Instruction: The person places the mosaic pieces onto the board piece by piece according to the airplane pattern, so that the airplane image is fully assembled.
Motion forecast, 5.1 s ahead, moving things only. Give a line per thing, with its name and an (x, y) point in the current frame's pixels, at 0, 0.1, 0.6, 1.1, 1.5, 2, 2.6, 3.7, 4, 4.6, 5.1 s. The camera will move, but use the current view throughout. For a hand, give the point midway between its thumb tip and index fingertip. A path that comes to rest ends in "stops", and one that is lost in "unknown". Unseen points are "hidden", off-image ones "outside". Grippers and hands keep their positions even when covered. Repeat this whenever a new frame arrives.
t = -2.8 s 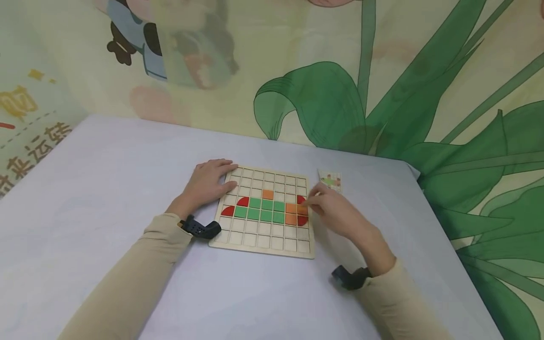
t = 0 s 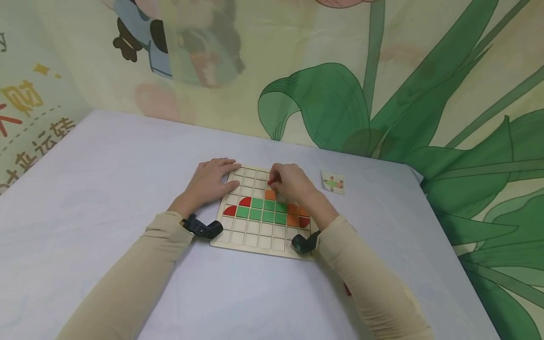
orange square tile: (322, 208) (322, 208) (322, 208) (322, 208) (322, 208) (322, 208) (322, 208) (322, 208) (322, 208) (321, 208) (321, 221)
red quarter-circle tile: (348, 290) (348, 290) (348, 290) (348, 290) (348, 290) (348, 290) (348, 290) (338, 269) stops
right hand: (269, 183) (269, 180) (270, 178) (272, 179) (271, 185) (271, 186) (281, 199) (331, 268) (333, 272) (319, 210) (313, 215)

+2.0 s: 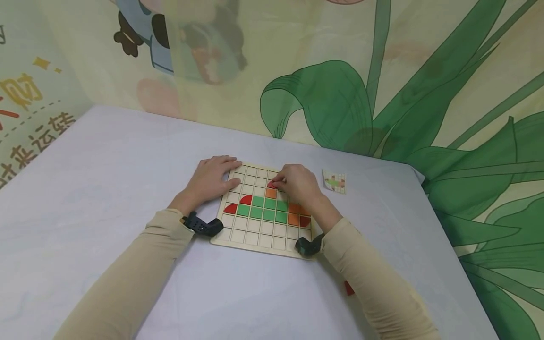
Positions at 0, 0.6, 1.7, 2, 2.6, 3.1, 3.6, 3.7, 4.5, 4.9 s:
orange square tile: hidden hidden (323, 207) (323, 207) (322, 207) (323, 221) (324, 218) (310, 214) (267, 227) (268, 226)
red quarter-circle tile: (348, 288) (348, 288) (339, 269) (340, 267) (340, 268) (340, 268) (340, 268) (340, 268) hidden hidden
right hand: (272, 184) (282, 197) (332, 268) (335, 272) (320, 210) (314, 214) (324, 220) (309, 220) (269, 234) (281, 244)

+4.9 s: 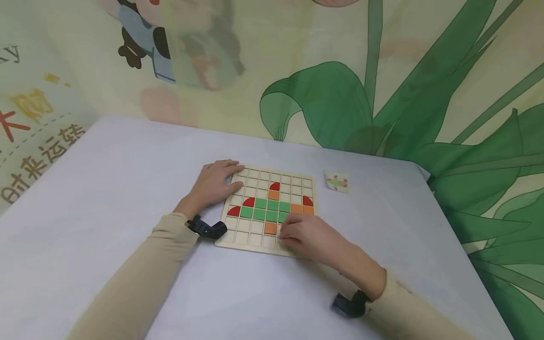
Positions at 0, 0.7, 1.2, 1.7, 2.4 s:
red quarter-circle tile: hidden (338, 268) (277, 241) (267, 241) hidden
right hand: (283, 245) (335, 273) (278, 242) (268, 243) unknown

